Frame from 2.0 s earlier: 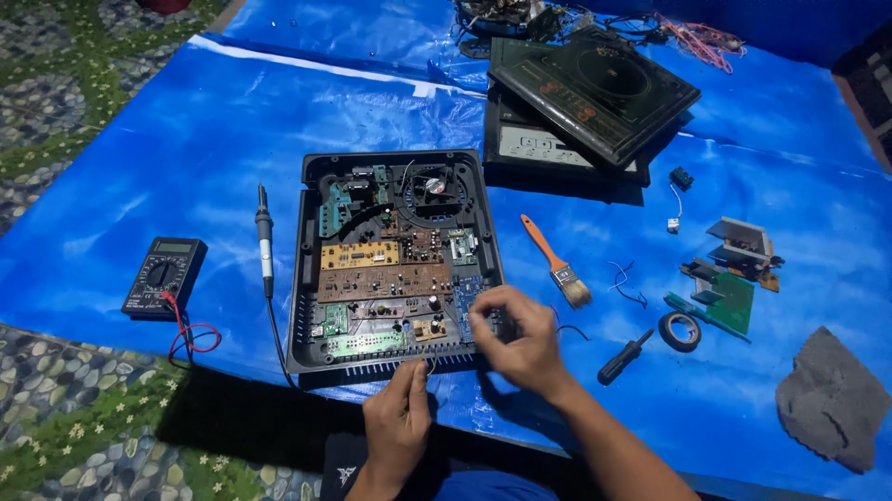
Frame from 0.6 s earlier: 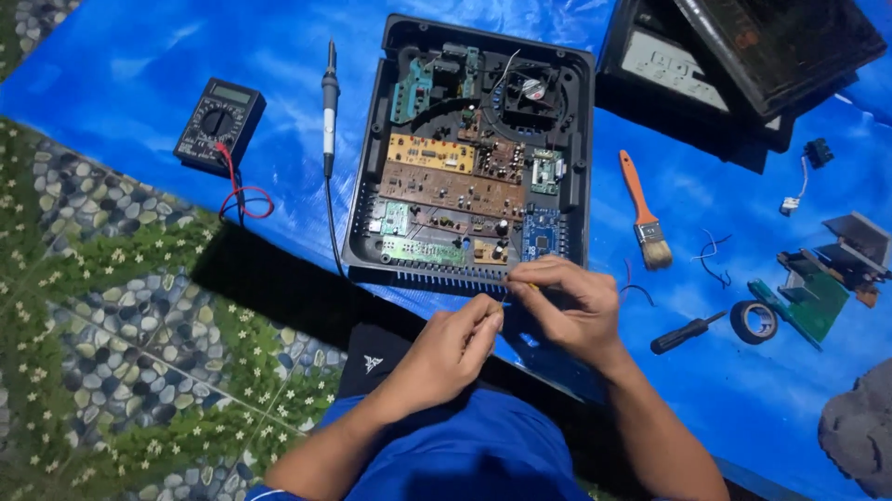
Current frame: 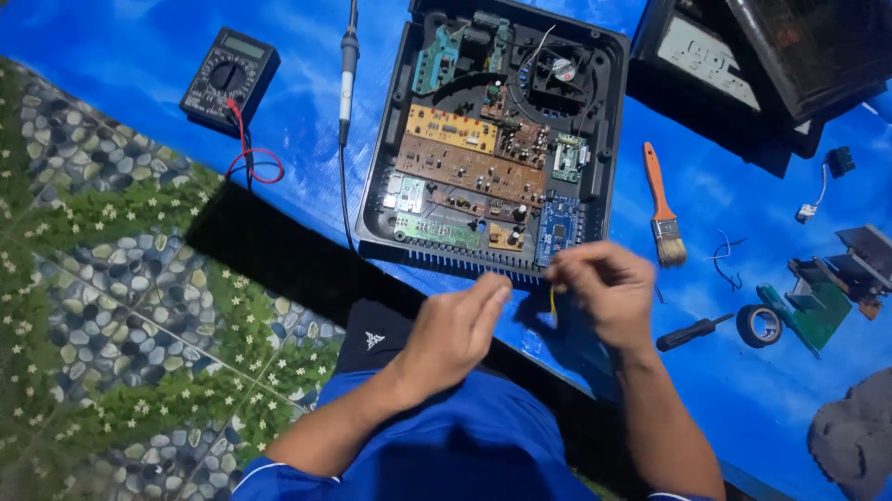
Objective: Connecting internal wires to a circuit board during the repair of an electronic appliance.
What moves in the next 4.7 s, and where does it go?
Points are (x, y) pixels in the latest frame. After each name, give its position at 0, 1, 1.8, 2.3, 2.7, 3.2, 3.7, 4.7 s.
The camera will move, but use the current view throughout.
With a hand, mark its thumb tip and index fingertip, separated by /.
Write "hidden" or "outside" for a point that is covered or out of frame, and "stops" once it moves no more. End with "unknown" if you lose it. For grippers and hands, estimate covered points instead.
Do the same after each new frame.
short yellow wire: (553, 299) (490, 206) (455, 241) (504, 204) (492, 202) (480, 199) (469, 197) (468, 197)
left hand: (502, 291)/(508, 297) (386, 227)/(386, 226) (440, 251)/(446, 240) (409, 237)/(414, 225) (370, 214)/(374, 205) (368, 217)/(369, 209) (366, 222)/(371, 217) (371, 222)/(377, 216)
right hand: (567, 261)/(561, 258) (504, 200)/(491, 192) (469, 239)/(460, 235) (515, 199)/(505, 190) (494, 170)/(494, 161) (489, 170)/(492, 162) (479, 198)/(477, 187) (473, 198)/(473, 187)

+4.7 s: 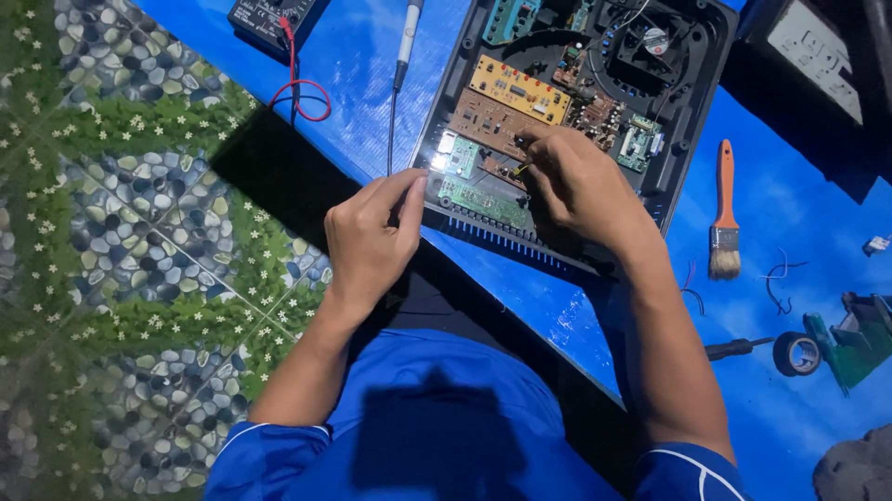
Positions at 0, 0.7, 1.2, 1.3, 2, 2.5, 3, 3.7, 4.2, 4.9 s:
short yellow wire: (523, 168) (505, 199) (488, 228) (489, 230) (492, 254) (495, 261) (492, 265) (679, 147) (660, 133) (620, 137)
left hand: (419, 180)/(426, 174) (472, 220)/(472, 202) (474, 234)/(486, 228) (475, 234)/(486, 231) (482, 276)/(487, 254) (480, 272)/(493, 265) (478, 273)/(491, 265) (467, 261)/(472, 248) (481, 228)/(487, 212) (538, 175)/(544, 145)
right hand: (529, 170)/(532, 158) (515, 199)/(514, 189) (503, 226)/(495, 223) (503, 231)/(498, 229) (509, 260)/(504, 256) (512, 262)/(508, 258) (507, 267)/(506, 262) (693, 160)/(702, 150) (676, 148)/(681, 134) (640, 148)/(640, 134)

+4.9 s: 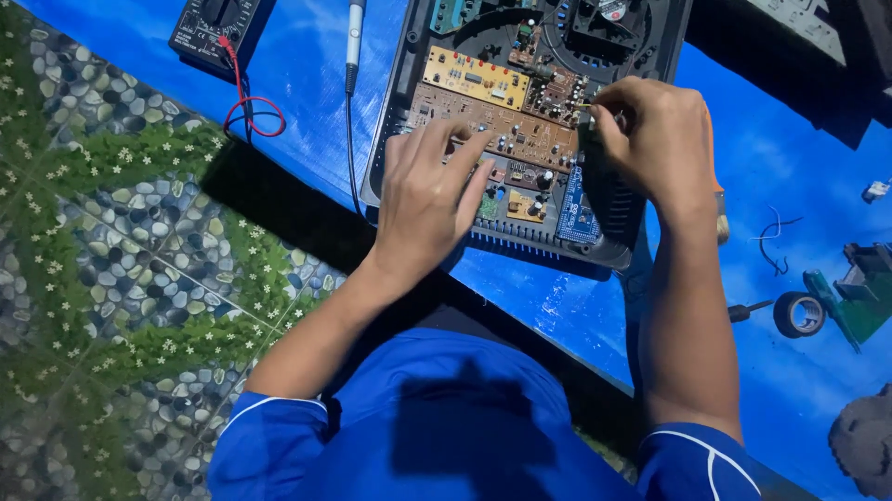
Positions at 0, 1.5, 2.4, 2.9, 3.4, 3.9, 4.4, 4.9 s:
short yellow wire: (581, 106) (589, 111) (583, 111) (578, 113) (576, 112) (587, 116) (586, 125) (587, 113)
left hand: (489, 162)/(489, 130) (512, 118)/(525, 95) (530, 130)/(529, 113) (531, 131)/(535, 112) (530, 132)/(540, 103) (517, 131)/(533, 97) (506, 132)/(508, 99) (427, 144)/(428, 110)
right hand: (604, 114)/(602, 99) (606, 121)/(605, 107) (602, 116)/(605, 105) (600, 114)/(602, 107) (595, 112)/(598, 101) (612, 115)/(611, 96) (597, 154)/(614, 149) (612, 133)/(616, 125)

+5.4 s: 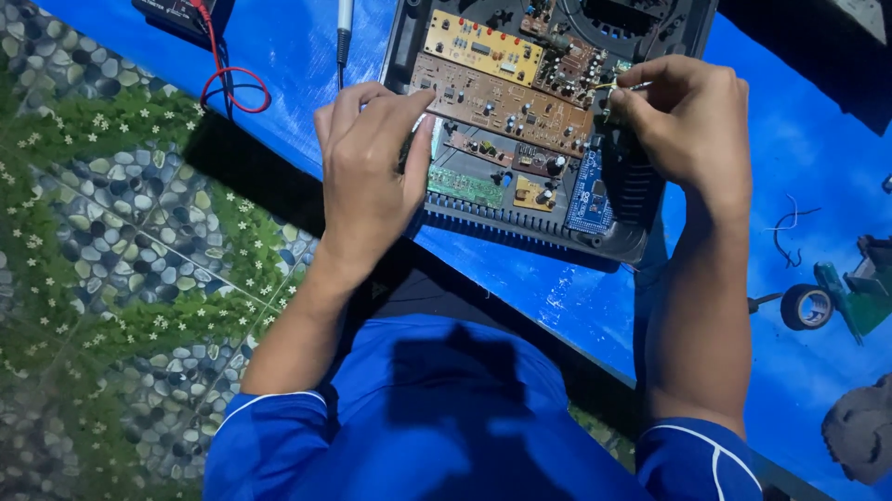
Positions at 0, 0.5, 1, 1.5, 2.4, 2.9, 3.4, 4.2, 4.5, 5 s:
short yellow wire: (604, 86) (606, 85) (608, 83) (608, 81) (601, 81) (601, 84) (596, 82) (578, 112) (576, 116) (585, 86)
left hand: (429, 123)/(431, 92) (427, 130)/(430, 104) (423, 133)/(425, 108) (551, 95)/(551, 76) (584, 102)/(573, 99) (580, 93)/(576, 103) (576, 89)/(574, 91) (531, 115)/(527, 120) stops
right hand: (623, 97)/(628, 80) (616, 93)/(625, 72) (610, 93)/(619, 72) (618, 84)/(626, 64) (616, 79)/(626, 59) (614, 80)/(623, 61) (609, 91)/(609, 66) (598, 111)/(598, 93) (593, 116)/(590, 99) (589, 124)/(585, 103)

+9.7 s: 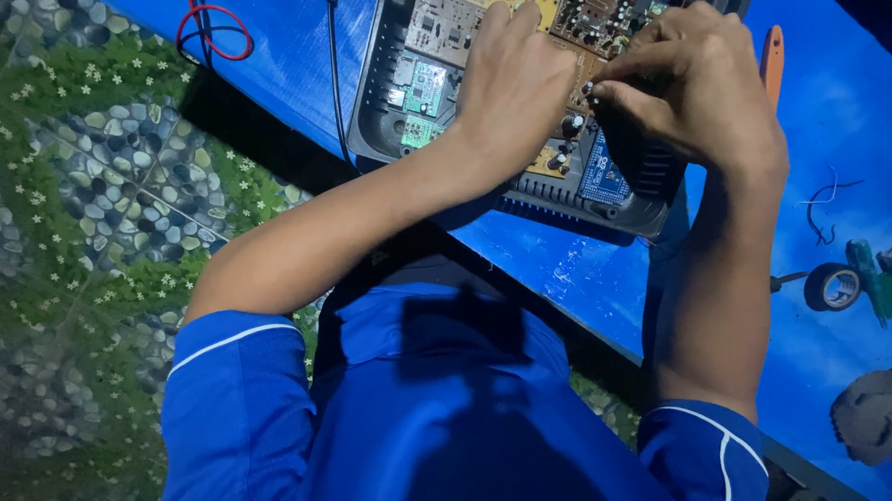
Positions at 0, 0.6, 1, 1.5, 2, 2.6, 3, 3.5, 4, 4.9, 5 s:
short yellow wire: (620, 42) (628, 97) stops
short red wire: hidden (700, 258) (700, 258) (700, 258) (697, 264) (673, 344) (620, 367) (583, 370) (562, 334) stops
left hand: (550, 72)/(545, 81) (570, 68)/(550, 81) (491, 101)/(502, 79) (518, 265)/(535, 256) (525, 295)/(538, 288) (558, 289)/(579, 254) (588, 313)/(606, 268) (573, 329)/(588, 303) (547, 305)/(559, 280) (497, 302)/(505, 290) (493, 305)/(504, 289)
right hand: (609, 94)/(613, 71) (674, 75)/(678, 41) (866, 84)/(842, 72) (790, 165)/(800, 135) (668, 278)/(670, 265) (689, 310)/(705, 304) (649, 302)/(664, 294) (611, 287)/(609, 293) (591, 291)/(591, 291) (636, 308)/(652, 304) (644, 307)/(660, 299)

